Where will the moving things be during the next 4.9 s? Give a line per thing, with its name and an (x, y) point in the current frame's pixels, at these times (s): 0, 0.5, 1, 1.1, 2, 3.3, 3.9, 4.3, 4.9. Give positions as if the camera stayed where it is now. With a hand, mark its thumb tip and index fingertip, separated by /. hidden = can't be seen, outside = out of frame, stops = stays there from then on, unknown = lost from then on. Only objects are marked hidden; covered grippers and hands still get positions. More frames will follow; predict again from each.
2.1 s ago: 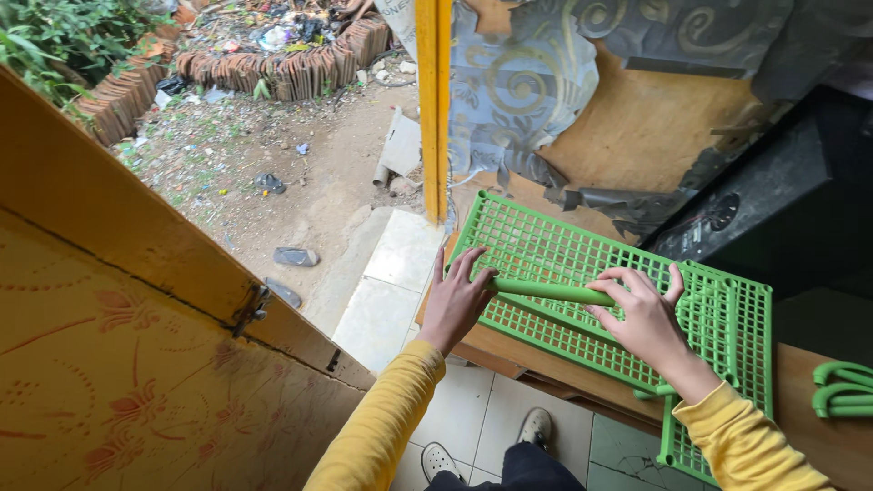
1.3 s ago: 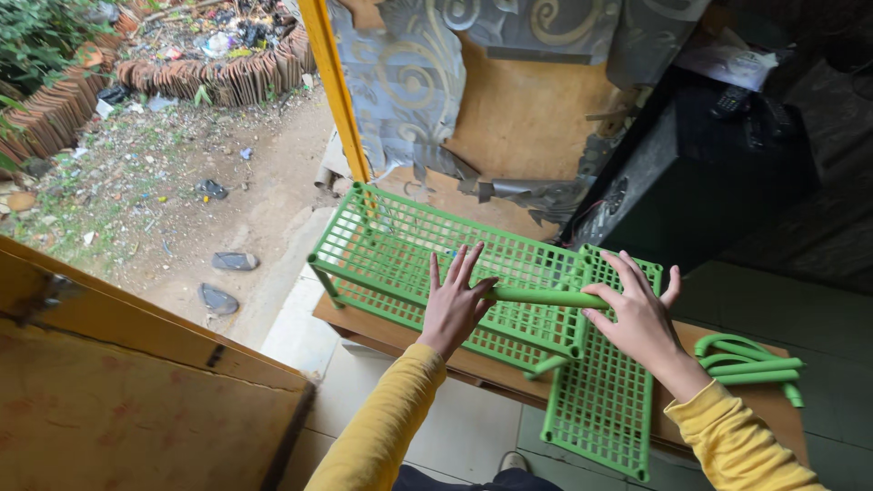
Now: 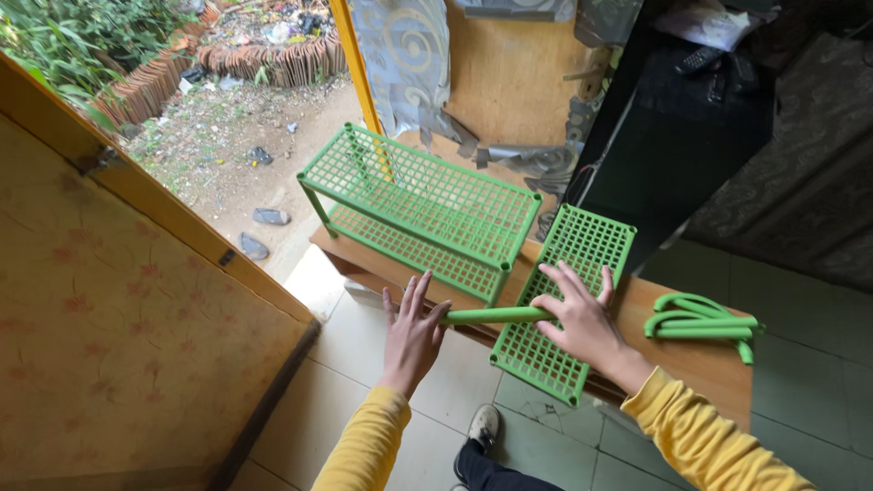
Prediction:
straight green plastic tube: (496, 315) (557, 399) (681, 371) (716, 361) (702, 334) (694, 330) (696, 327) (717, 325) (717, 325)
left hand: (443, 324)/(448, 304) (501, 403)/(506, 382) (624, 366)/(621, 349) (663, 366)/(659, 341) (696, 360)/(693, 319) (678, 355)/(667, 317) (678, 354)/(667, 317) (701, 347)/(686, 306) (734, 343)/(720, 294)
right hand: (537, 326)/(536, 311) (607, 419)/(604, 395) (730, 389)/(726, 370) (759, 380)/(757, 364) (733, 343)/(734, 335) (731, 336)/(729, 330) (726, 334)/(727, 326) (719, 330)/(721, 303) (742, 313)/(740, 286)

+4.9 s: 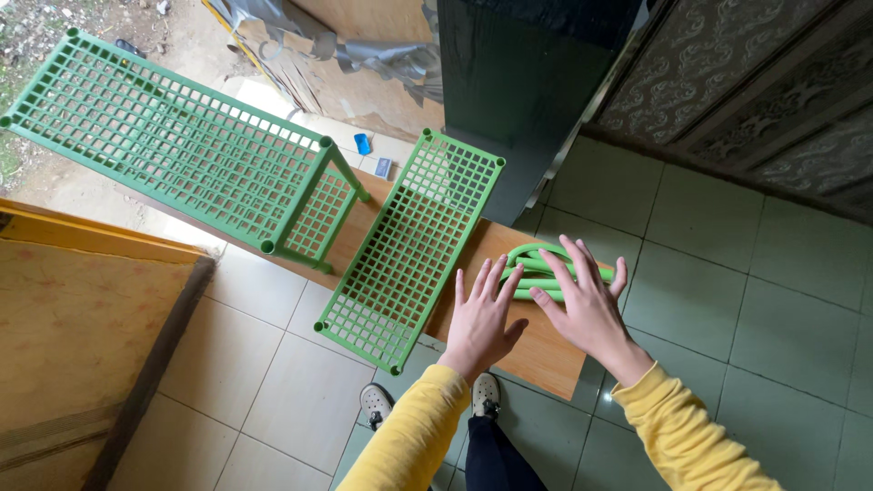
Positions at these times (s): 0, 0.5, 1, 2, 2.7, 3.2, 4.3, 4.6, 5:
left hand: (526, 324)/(519, 263) (385, 339)/(372, 277) (256, 345)/(228, 285) (232, 291)/(225, 260) (237, 282)/(235, 260) (228, 285)/(249, 255) (245, 275)/(249, 254) (250, 271)/(254, 252) (257, 279)/(260, 252)
right hand: (535, 291)/(545, 251) (420, 332)/(434, 285) (272, 360)/(274, 312) (255, 287)/(248, 264) (263, 279)/(264, 270) (267, 279)/(268, 266) (249, 285)/(253, 270) (261, 286)/(264, 278) (262, 285)/(273, 279)

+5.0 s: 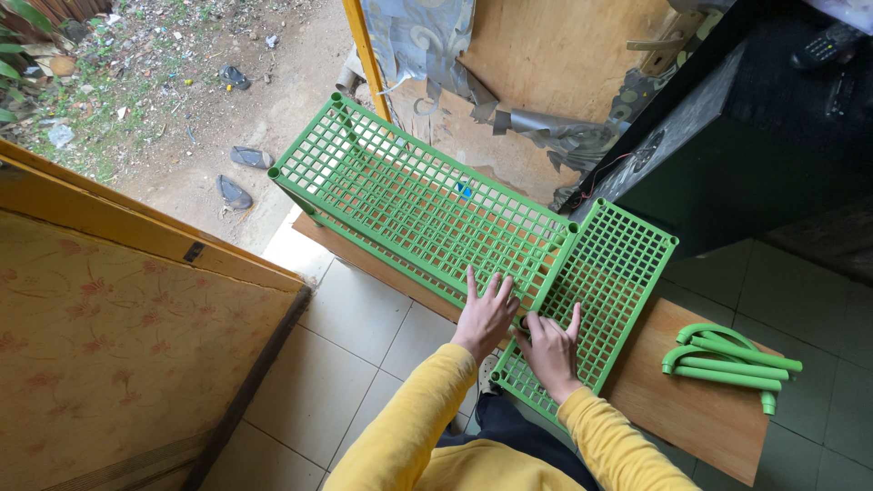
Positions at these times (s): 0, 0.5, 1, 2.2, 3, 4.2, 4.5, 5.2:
left hand: (508, 322)/(512, 297) (506, 317)/(514, 294) (507, 312)/(513, 291) (537, 266)/(543, 241) (567, 232)/(567, 208) (558, 237)/(558, 197) stops
right hand: (516, 329)/(528, 325) (515, 326)/(526, 318) (516, 327)/(527, 314) (584, 259)/(589, 243) (575, 233)/(570, 197) (554, 217)/(561, 186) stops

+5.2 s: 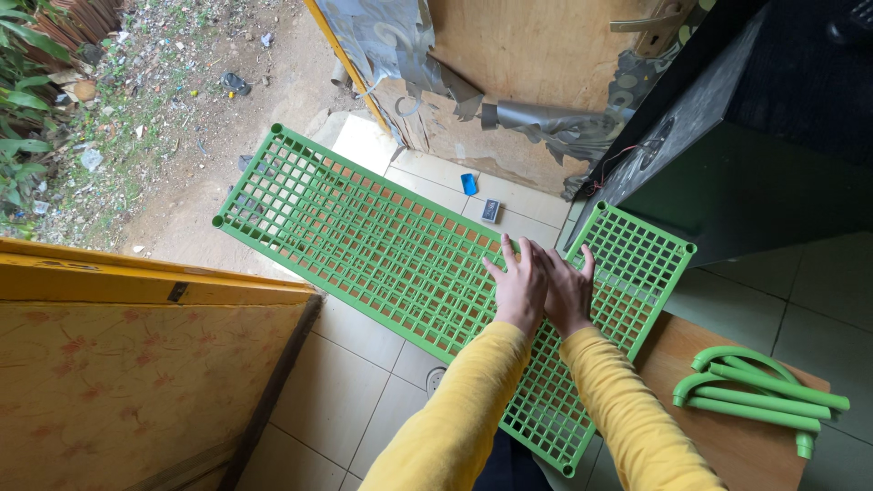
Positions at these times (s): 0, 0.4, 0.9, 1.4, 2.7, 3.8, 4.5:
left hand: (534, 285)/(528, 242) (537, 279)/(530, 242) (533, 274)/(527, 243) (538, 279)/(534, 241) (532, 262)/(532, 245) (529, 276)/(532, 244) (480, 327)/(493, 279)
right hand: (529, 267)/(532, 238) (527, 271)/(532, 240) (527, 268)/(532, 241) (526, 270)/(534, 239) (543, 276)/(542, 249) (553, 287)/(544, 247) (561, 290)/(561, 268)

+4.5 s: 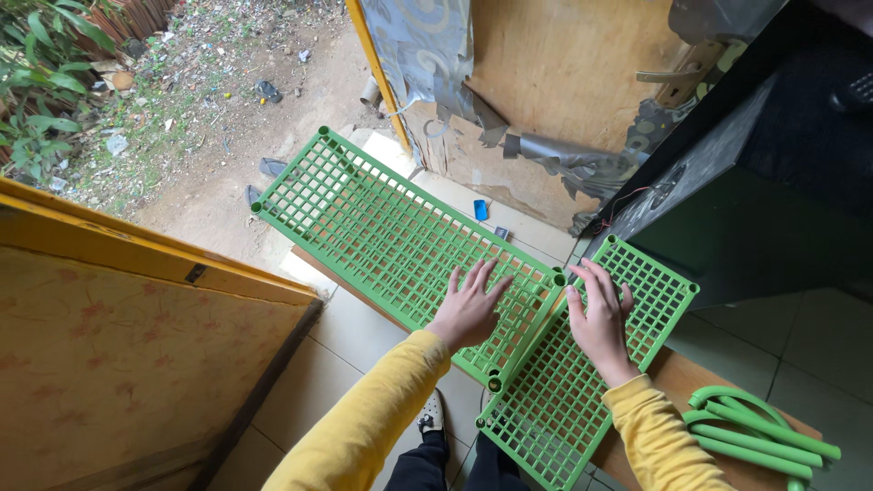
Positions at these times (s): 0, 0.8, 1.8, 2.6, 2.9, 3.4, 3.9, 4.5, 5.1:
left hand: (491, 315)/(509, 273) (380, 335)/(389, 283) (293, 293)/(277, 235) (286, 223)/(279, 171) (269, 217)/(263, 167) (262, 210)/(260, 190) (264, 221)/(263, 201) (270, 224)/(270, 206) (271, 225)/(272, 205)
right hand: (571, 289)/(573, 270) (439, 320)/(444, 299) (295, 275)/(296, 249) (313, 201)/(318, 181) (295, 201)/(300, 178) (262, 220)/(266, 191) (261, 222)/(267, 205) (257, 222)/(252, 208) (259, 217)/(260, 210)

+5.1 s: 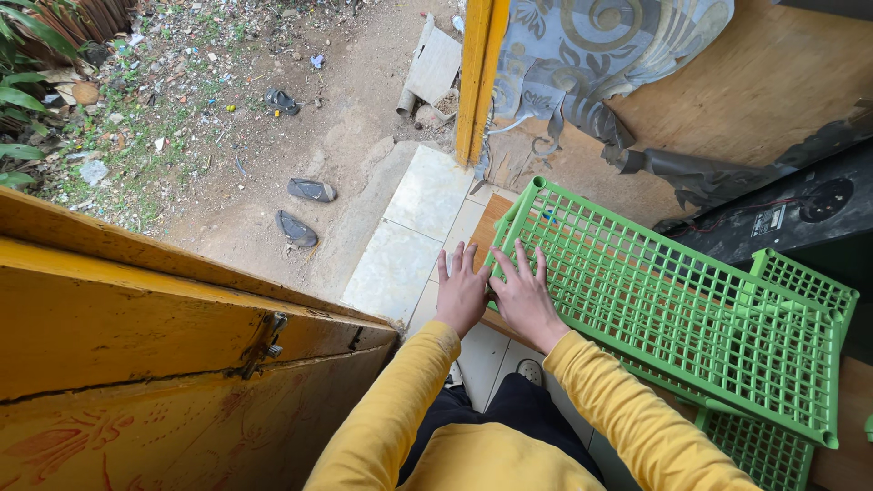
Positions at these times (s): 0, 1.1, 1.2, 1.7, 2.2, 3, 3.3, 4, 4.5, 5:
right hand: (499, 294)/(497, 285) (491, 291)/(475, 273) (489, 293)/(476, 277) (490, 291)/(477, 275) (511, 311)/(511, 274) (508, 305)/(515, 289) (509, 304)/(516, 287) (509, 306)/(517, 291) stops

